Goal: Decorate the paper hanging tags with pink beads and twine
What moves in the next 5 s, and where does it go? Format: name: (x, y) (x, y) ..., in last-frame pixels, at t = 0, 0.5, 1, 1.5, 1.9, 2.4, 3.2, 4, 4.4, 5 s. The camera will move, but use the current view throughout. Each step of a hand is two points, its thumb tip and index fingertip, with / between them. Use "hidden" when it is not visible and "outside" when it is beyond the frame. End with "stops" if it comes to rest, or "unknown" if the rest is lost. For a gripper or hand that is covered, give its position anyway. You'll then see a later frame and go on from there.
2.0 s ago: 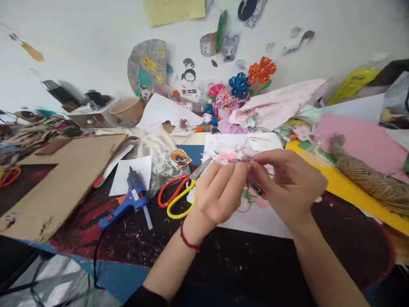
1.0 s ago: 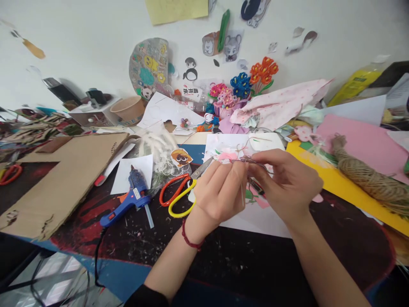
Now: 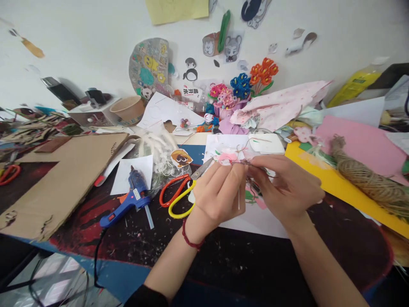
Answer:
paper hanging tag with twine loop: (249, 163) (249, 163) (249, 163) (246, 166) (247, 164) (253, 160) (261, 166) (261, 160) (255, 160) (253, 161)
thin wooden toothpick: (239, 199) (239, 201) (238, 203) (238, 205) (232, 193) hidden hidden hidden hidden hidden
left hand: (243, 173)/(251, 171) (242, 166)/(246, 170) (246, 167)/(244, 179) (243, 173)/(245, 189) (244, 166)/(243, 183) (255, 167)/(249, 170) (259, 171)/(255, 176) (258, 166)/(258, 172) (252, 169)/(253, 173) (252, 169)/(252, 173)
right hand: (249, 168)/(250, 167) (249, 166)/(250, 164) (251, 165)/(251, 163) (248, 171)/(247, 167) (249, 168)/(247, 163) (258, 163)/(259, 158) (266, 166)/(268, 161) (266, 158)/(270, 156) (256, 162)/(259, 157) (254, 164)/(256, 158)

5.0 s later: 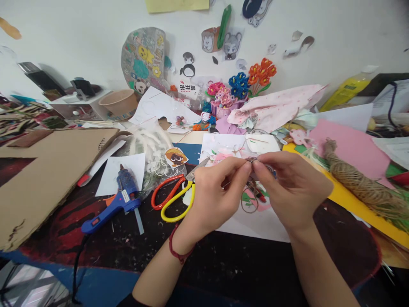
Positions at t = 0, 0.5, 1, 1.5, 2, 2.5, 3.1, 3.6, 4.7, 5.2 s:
left hand: (252, 170)/(252, 175) (250, 168)/(249, 179) (251, 168)/(251, 178) (251, 170)/(250, 179) (247, 166)/(246, 172) (250, 170)/(257, 161) (249, 175)/(261, 167) (249, 177)/(261, 168) (248, 173)/(249, 175) (245, 175)/(246, 178)
right hand: (254, 165)/(257, 159) (254, 165)/(252, 165) (252, 166)/(256, 160) (253, 166)/(254, 165) (255, 163)/(260, 156) (256, 165)/(264, 157) (259, 165)/(267, 158) (259, 164)/(265, 160) (255, 168)/(257, 165) (252, 170)/(250, 172)

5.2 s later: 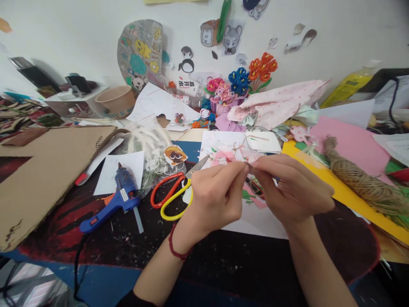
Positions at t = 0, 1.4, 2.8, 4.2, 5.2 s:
paper hanging tag with twine loop: (250, 165) (246, 162) (251, 163) (258, 168) (256, 175)
left hand: (246, 172)/(247, 176) (240, 168)/(244, 175) (244, 170)/(246, 176) (236, 173)/(253, 179) (231, 180)/(258, 185)
right hand: (253, 168)/(251, 170) (252, 163)/(250, 163) (253, 164)/(255, 160) (262, 184)/(255, 185) (257, 196)/(250, 195)

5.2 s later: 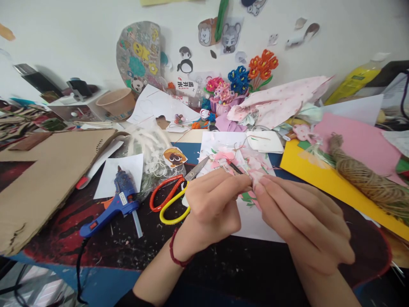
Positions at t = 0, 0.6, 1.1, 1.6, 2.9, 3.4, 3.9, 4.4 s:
paper hanging tag with twine loop: (255, 178) (256, 177) (258, 170) (254, 169) (256, 177) (252, 176) (248, 169) (251, 165)
left hand: (229, 184)/(257, 190) (235, 183)/(256, 189) (251, 184)/(256, 181) (243, 181)/(249, 187) (229, 181)/(246, 190) (228, 183)/(244, 190) (243, 172)/(245, 175) (257, 181)/(253, 167)
right hand: (257, 200)/(249, 199) (261, 196)/(255, 189) (266, 177)/(266, 174) (265, 173)/(260, 170) (266, 205)/(252, 192) (265, 207)/(250, 188) (253, 177)/(251, 170) (256, 168)/(252, 162)

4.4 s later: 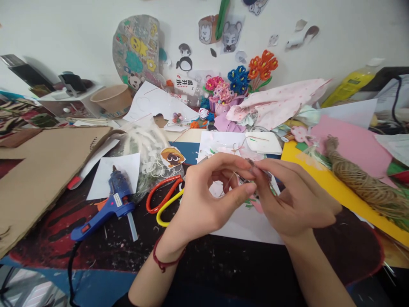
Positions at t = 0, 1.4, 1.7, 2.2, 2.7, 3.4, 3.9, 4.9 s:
paper hanging tag with twine loop: (252, 167) (251, 175) (254, 174) (256, 177) (253, 174) (252, 176) stops
thin wooden toothpick: hidden hidden hidden hidden hidden hidden (228, 227) (237, 222)
left hand: (259, 184)/(255, 169) (245, 180)/(246, 183) (245, 181)/(248, 184) (249, 185)/(251, 186) (246, 183)/(247, 182) (244, 187)/(246, 188) (243, 188)/(246, 192) (245, 188)/(246, 188)
right hand: (256, 170)/(253, 164) (253, 177)/(254, 174) (252, 178)/(257, 174) (256, 177)/(264, 171) (252, 178)/(258, 173) (253, 180)/(259, 175) (253, 181)/(262, 176) (252, 181)/(256, 177)

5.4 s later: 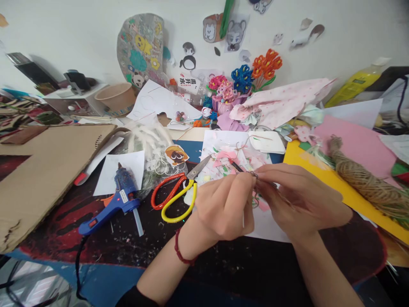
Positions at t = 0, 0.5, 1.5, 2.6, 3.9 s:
paper hanging tag with twine loop: (255, 176) (257, 173) (268, 171) (266, 177) (256, 173)
thin wooden toothpick: (243, 217) hidden hidden hidden (247, 206)
left hand: (248, 185)/(252, 185) (254, 180)/(254, 184) (265, 184)/(270, 180) (259, 177)/(256, 177) (251, 179)/(254, 177)
right hand: (256, 180)/(257, 176) (260, 179)/(267, 174) (265, 184)/(276, 179) (268, 170)/(272, 169) (258, 176)/(260, 172)

